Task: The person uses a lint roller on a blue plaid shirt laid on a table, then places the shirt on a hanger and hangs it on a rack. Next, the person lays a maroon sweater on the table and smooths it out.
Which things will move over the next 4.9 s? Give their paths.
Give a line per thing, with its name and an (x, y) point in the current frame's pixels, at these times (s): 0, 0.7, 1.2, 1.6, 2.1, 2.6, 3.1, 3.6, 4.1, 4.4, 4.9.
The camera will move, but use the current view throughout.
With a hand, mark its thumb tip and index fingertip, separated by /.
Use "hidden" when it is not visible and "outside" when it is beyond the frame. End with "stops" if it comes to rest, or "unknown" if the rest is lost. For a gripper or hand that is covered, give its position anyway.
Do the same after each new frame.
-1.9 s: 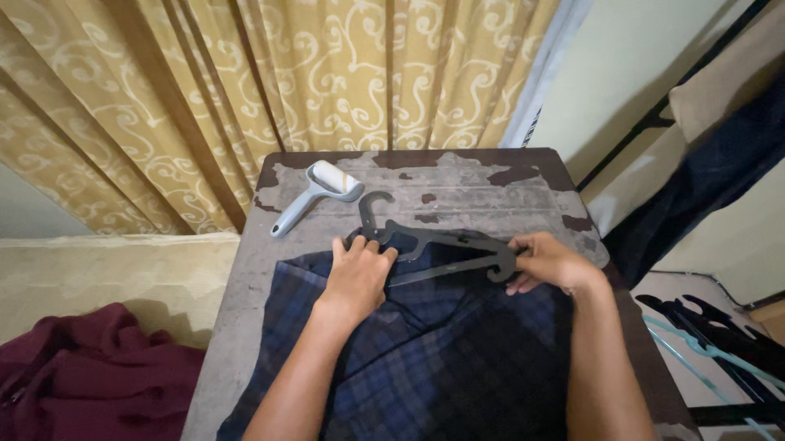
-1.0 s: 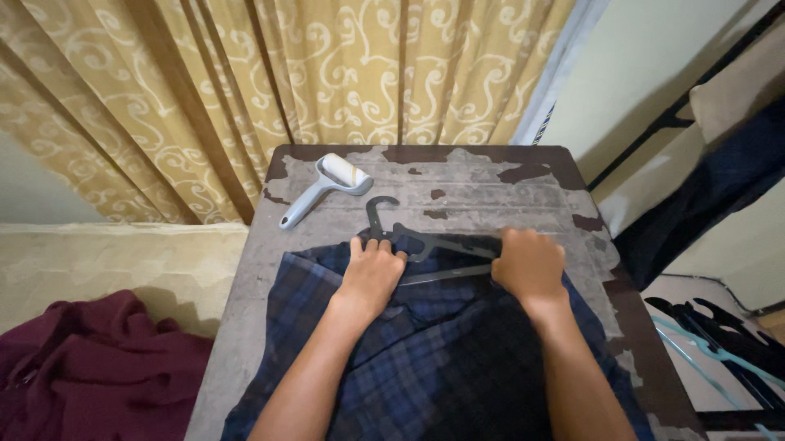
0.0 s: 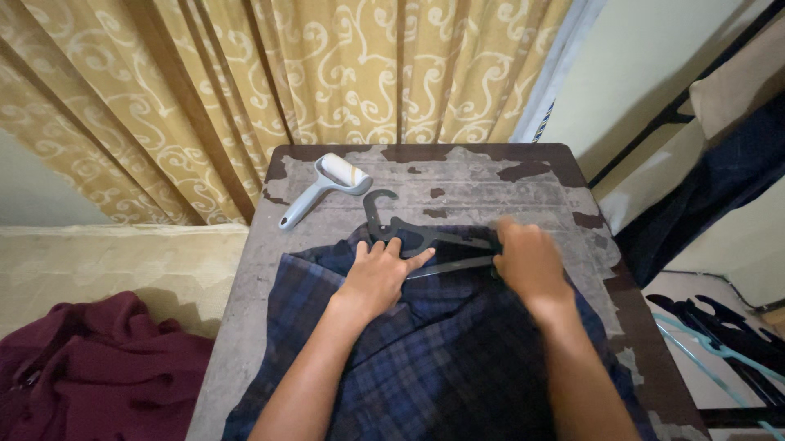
blue plaid shirt: (435, 349) (429, 347) (432, 349) (436, 349) (433, 342) (432, 340) (442, 330) (472, 322) (520, 333) (560, 331) (678, 348)
black plastic hanger: (395, 235) (405, 228) (404, 228) (413, 227) (416, 227) (416, 219) (426, 193) (479, 107) (568, 21) outside outside
left hand: (391, 282)/(430, 252) (414, 273)/(432, 251) (399, 276)/(410, 256) (411, 273)/(420, 259) (368, 228)/(372, 210) (388, 247)/(383, 219) (398, 226)/(386, 185) (412, 177)/(401, 98) (392, 113)/(405, 18) (426, 71)/(395, 33) (548, 7)/outside
right hand: (498, 256)/(503, 234) (442, 256)/(453, 240) (481, 272)/(483, 246) (465, 277)/(463, 252) (495, 239)/(494, 223) (477, 237)/(480, 222) (501, 212)/(515, 192) (596, 137)/(617, 103) (712, 82)/outside outside outside

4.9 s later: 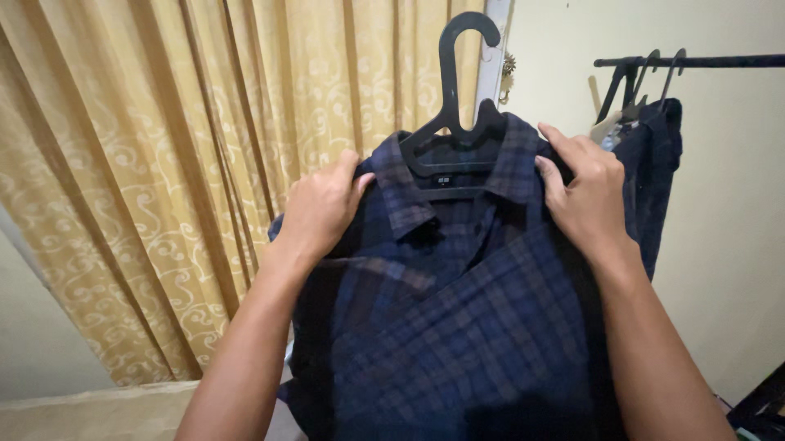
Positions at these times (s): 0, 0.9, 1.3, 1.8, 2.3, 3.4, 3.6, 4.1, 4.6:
blue plaid shirt: (454, 300) (532, 269) (560, 263) (590, 259) (592, 259) (607, 263) (608, 265) (628, 252) (653, 243)
black plastic hanger: (450, 135) (601, 78) (650, 70) (691, 66) (703, 79) (725, 86) (727, 88) (736, 69) (736, 69)
left hand: (370, 178)/(353, 166) (487, 116)/(471, 105) (531, 106)/(517, 99) (578, 114)/(564, 108) (598, 116)/(599, 112) (646, 167)/(640, 152) (668, 171)/(636, 156) (646, 173)/(657, 159) (623, 199)/(621, 158)
right hand: (539, 161)/(541, 128) (644, 127)/(650, 105) (677, 122)/(683, 106) (703, 127)/(708, 116) (716, 138)/(733, 123) (657, 197)/(678, 185) (650, 206)/(659, 198) (679, 250)/(693, 206) (694, 235)/(701, 220)

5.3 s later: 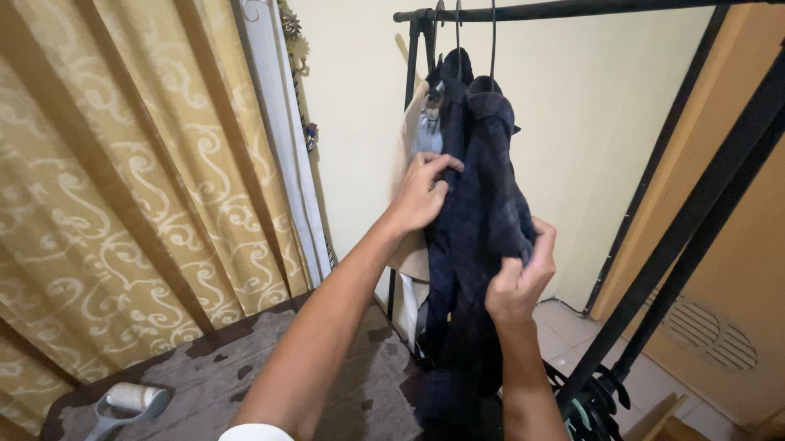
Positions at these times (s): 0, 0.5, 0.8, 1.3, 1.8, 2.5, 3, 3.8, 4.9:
blue plaid shirt: (485, 245) (451, 222) (459, 214) (458, 202) (463, 199) (475, 208) (466, 201) (458, 215) (467, 213)
left hand: (442, 183)/(458, 166) (396, 216)/(411, 174) (364, 199)/(370, 166) (382, 230)/(358, 198) (389, 277)/(384, 236) (391, 283)/(380, 303) (426, 300)/(424, 297) (353, 169)/(352, 135) (361, 236)/(350, 181)
right hand: (515, 250)/(520, 219) (410, 277)/(434, 234) (427, 264)/(449, 220) (403, 288)/(433, 253) (429, 282)/(433, 249) (436, 271)/(458, 254) (439, 206)/(461, 187) (434, 118)/(446, 66) (415, 187)/(430, 148)

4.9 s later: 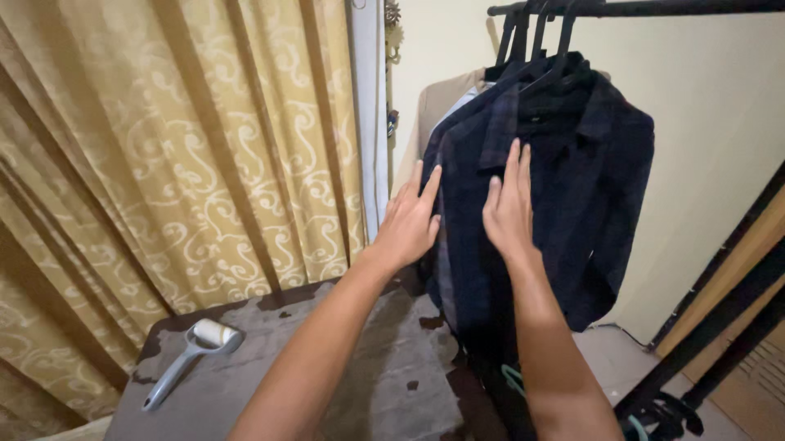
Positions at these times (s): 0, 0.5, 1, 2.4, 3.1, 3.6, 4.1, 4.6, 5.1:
blue plaid shirt: (540, 214) (491, 241) stops
left hand: (436, 220)/(434, 165) (371, 321)/(359, 273) (298, 388)/(289, 367) (265, 395)/(283, 376) (266, 392)/(285, 373) (269, 393)/(287, 374) (288, 397)/(298, 380) (227, 436)/(235, 416) outside
right hand: (496, 179)/(518, 141) (418, 303)/(436, 263) (327, 383)/(341, 350) (364, 370)/(331, 364) (363, 369)/(331, 363) (365, 370)/(334, 361) (354, 375)/(337, 365) (272, 415)/(267, 402) outside

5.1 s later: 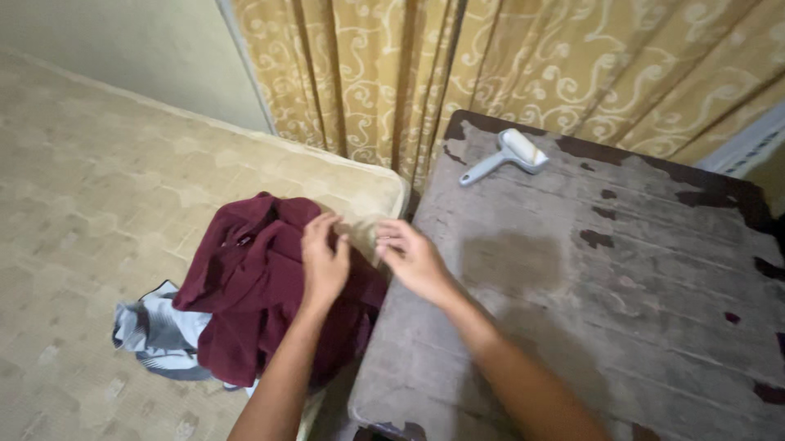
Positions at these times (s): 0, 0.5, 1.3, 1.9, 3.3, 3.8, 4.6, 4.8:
maroon sweater: (270, 288) (270, 293) (263, 290) (329, 272) (607, 414) (604, 408) outside outside
left hand: (343, 237)/(337, 216) (294, 267)/(245, 245) (292, 225)/(289, 210) (460, 306)/(467, 268) outside/(663, 382) (597, 323)/(624, 317) (638, 263)/(622, 260) (677, 277)/(662, 281)
right hand: (381, 251)/(381, 226) (315, 282)/(322, 230) (329, 266)/(314, 216) (410, 253)/(417, 222) outside outside/(765, 428) outside/(768, 383) (689, 436)/(740, 302)

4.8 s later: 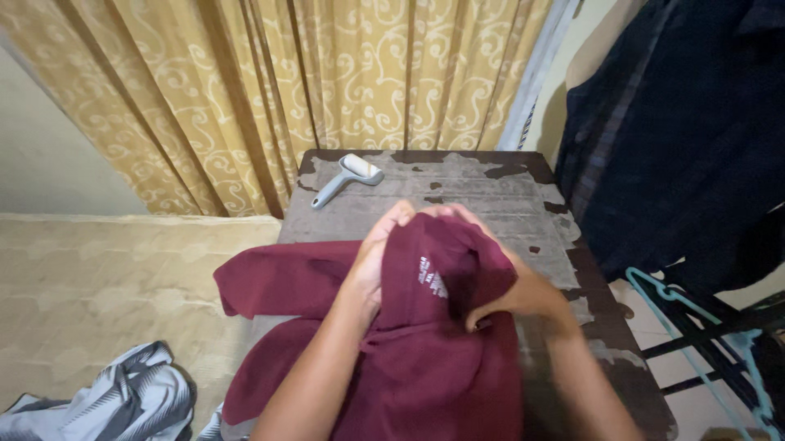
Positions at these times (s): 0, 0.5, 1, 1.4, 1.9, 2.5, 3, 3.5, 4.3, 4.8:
maroon sweater: (423, 343) (425, 349) (526, 310) (488, 309) (491, 328) (434, 303) (420, 338) (421, 330) (436, 328) (432, 337)
left hand: (414, 216)/(409, 222) (427, 221)/(431, 207) (437, 361)/(448, 320) (489, 354)/(467, 275) (427, 323)/(436, 274) (393, 260)/(398, 217) (394, 278)/(417, 243) (398, 249)/(396, 197) (431, 289)/(430, 266) (398, 386)/(407, 319)
right hand: (469, 322)/(463, 221) (460, 334)/(456, 277) (636, 239)/(666, 228) (530, 272)/(555, 256) (557, 307)/(565, 263) (489, 411)/(473, 378) (496, 391)/(524, 386) (467, 259)/(487, 227) (459, 296)/(459, 262) (445, 387)/(453, 337)

